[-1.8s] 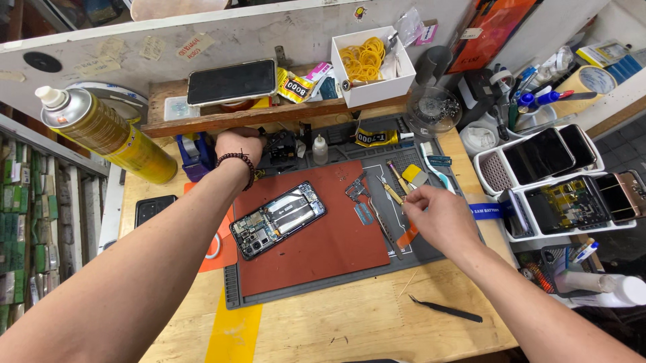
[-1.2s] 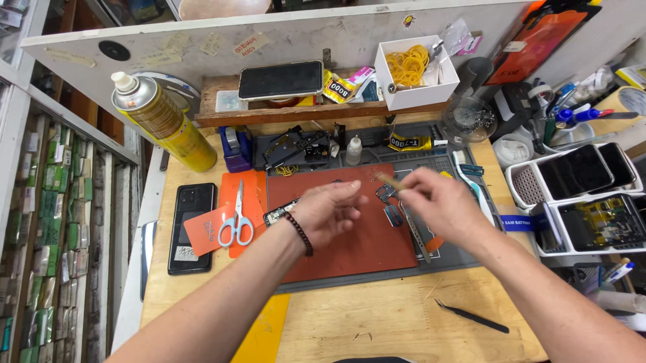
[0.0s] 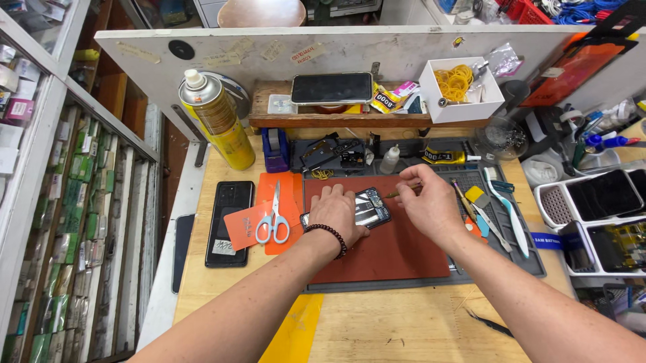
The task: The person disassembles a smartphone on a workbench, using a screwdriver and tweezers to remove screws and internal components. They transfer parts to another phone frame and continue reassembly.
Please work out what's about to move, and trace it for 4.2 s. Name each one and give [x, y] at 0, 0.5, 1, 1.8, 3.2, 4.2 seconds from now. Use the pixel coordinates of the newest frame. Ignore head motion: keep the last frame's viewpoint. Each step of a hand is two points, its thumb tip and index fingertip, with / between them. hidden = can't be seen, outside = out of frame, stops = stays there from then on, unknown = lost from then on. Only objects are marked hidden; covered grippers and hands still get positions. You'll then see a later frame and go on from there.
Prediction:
gold precision screwdriver: [402, 193] [394, 186] [385, 186] [391, 187] [413, 200] [438, 227]
left hand: [367, 235]/[350, 204] [367, 236]/[350, 204] [369, 235]/[353, 203] [370, 234]/[353, 202] [373, 207]/[370, 196] [349, 182]/[346, 182]
right hand: [400, 185]/[402, 178] [386, 189]/[388, 179] [376, 176]/[390, 175] [386, 174]/[382, 169] [426, 193]/[423, 193] [449, 222]/[443, 218]

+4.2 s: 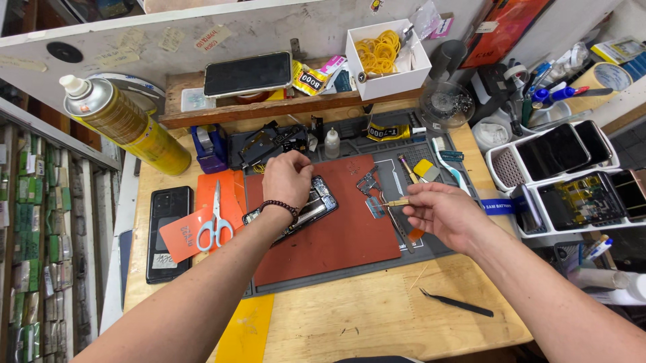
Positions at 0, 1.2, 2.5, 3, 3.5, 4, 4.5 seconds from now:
gold precision screwdriver: [401, 203] [435, 176] [390, 178] [369, 180] [369, 182] [365, 181] [349, 178]
left hand: [309, 168]/[307, 169] [376, 165]/[379, 160] [333, 214]/[313, 185] [341, 213]/[320, 187] stops
right hand: [414, 196]/[409, 192] [438, 172]/[434, 172] [392, 175]/[389, 170] [372, 178]/[368, 170] [374, 178]/[369, 170] [368, 179]/[362, 168] [342, 169]/[353, 165]

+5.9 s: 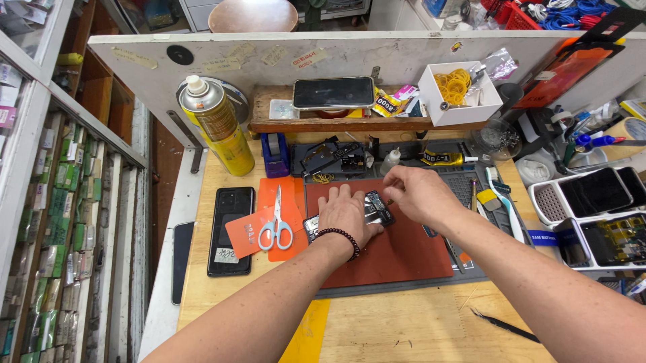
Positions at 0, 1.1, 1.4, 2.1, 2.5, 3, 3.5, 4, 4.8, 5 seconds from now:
gold precision screwdriver: [393, 195] [448, 216] [471, 226] [441, 214] [402, 200] [399, 195] [401, 194] [401, 196] hidden hidden
left hand: [381, 231]/[360, 205] [404, 193]/[401, 194] [408, 186]/[407, 187] [366, 186]/[368, 185] [358, 238]/[343, 202] [366, 238]/[352, 206] stops
right hand: [388, 193]/[388, 185] [461, 208]/[457, 204] [487, 218]/[480, 213] [453, 203]/[448, 200] [402, 193]/[398, 187] [398, 189]/[395, 181] [400, 187]/[398, 180] [400, 186]/[400, 180] [377, 179]/[385, 180] [379, 193]/[367, 177]

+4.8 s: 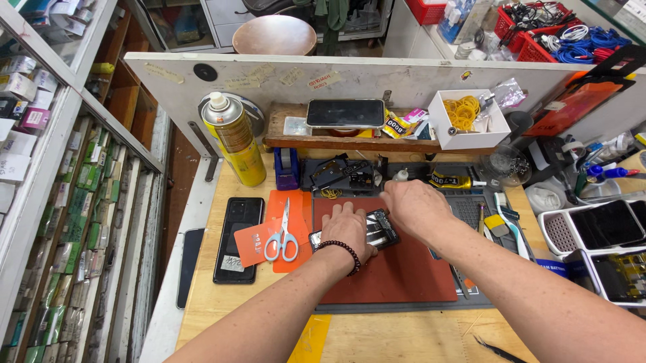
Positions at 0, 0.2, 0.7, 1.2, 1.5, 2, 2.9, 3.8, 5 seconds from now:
gold precision screwdriver: hidden hidden hidden hidden [392, 206] [415, 216] [480, 260] [478, 252] [411, 241]
left hand: [374, 255]/[361, 222] [373, 255]/[359, 222] [373, 254]/[360, 221] [374, 254]/[360, 220] [373, 253]/[360, 220] [377, 220]/[376, 213] [468, 259]/[461, 260] [421, 210]/[420, 209] [356, 243]/[351, 233]
right hand: [385, 197]/[392, 199] [385, 211]/[374, 195] [373, 203]/[370, 199] [387, 203]/[382, 194] [396, 206]/[386, 197] [431, 210]/[427, 206] [490, 255]/[483, 256] [489, 249]/[481, 251] [409, 257]/[413, 236]

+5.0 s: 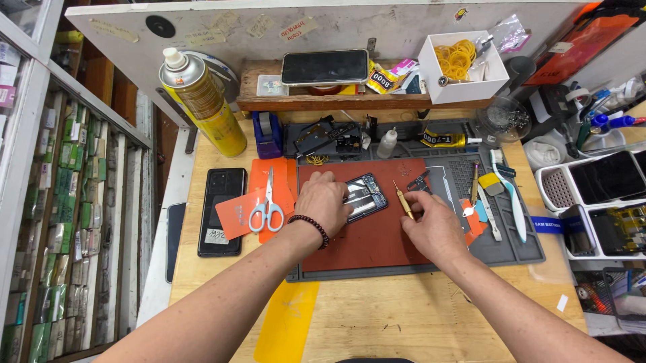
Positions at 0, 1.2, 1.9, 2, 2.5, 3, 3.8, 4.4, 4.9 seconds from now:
left hand: [349, 210]/[343, 200] [329, 192]/[310, 181] [345, 197]/[345, 175] [344, 200]/[340, 177] [342, 208]/[328, 199] [344, 209]/[333, 200] [343, 209]/[334, 198] [347, 207]/[334, 198] [346, 192]/[334, 198]
right hand: [404, 221]/[408, 199] [362, 230]/[380, 175] [378, 210]/[373, 200] [377, 211]/[373, 202] [359, 192]/[353, 168] [353, 189]/[345, 165] [345, 184]/[338, 169] [351, 185]/[337, 165] [384, 177]/[380, 162]

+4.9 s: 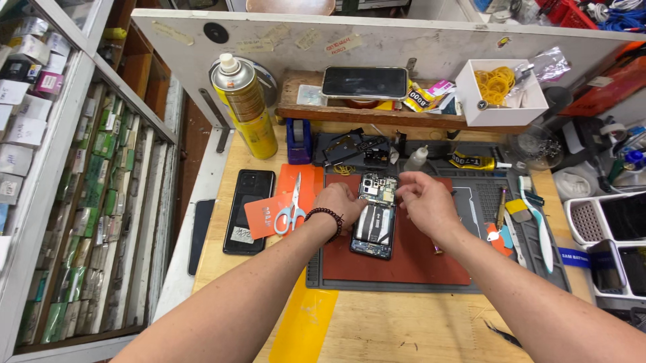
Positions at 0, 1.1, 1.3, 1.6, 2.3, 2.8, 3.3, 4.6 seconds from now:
gold precision screwdriver: [433, 238] [433, 238] [433, 238] [433, 238] [433, 238] [433, 238] [433, 238] [429, 223]
left hand: [365, 204]/[352, 209] [370, 223]/[353, 202] [370, 224]/[351, 205] [371, 220]/[350, 204] [366, 216]/[351, 204] [368, 223]/[352, 205] [368, 222]/[353, 206] [373, 221]/[343, 194]
right hand: [404, 193]/[400, 177] [392, 203]/[382, 181] [389, 204]/[381, 184] [398, 192]/[394, 177] [393, 205]/[387, 189] [384, 202]/[375, 181] [377, 202]/[370, 181] [415, 234]/[436, 209]

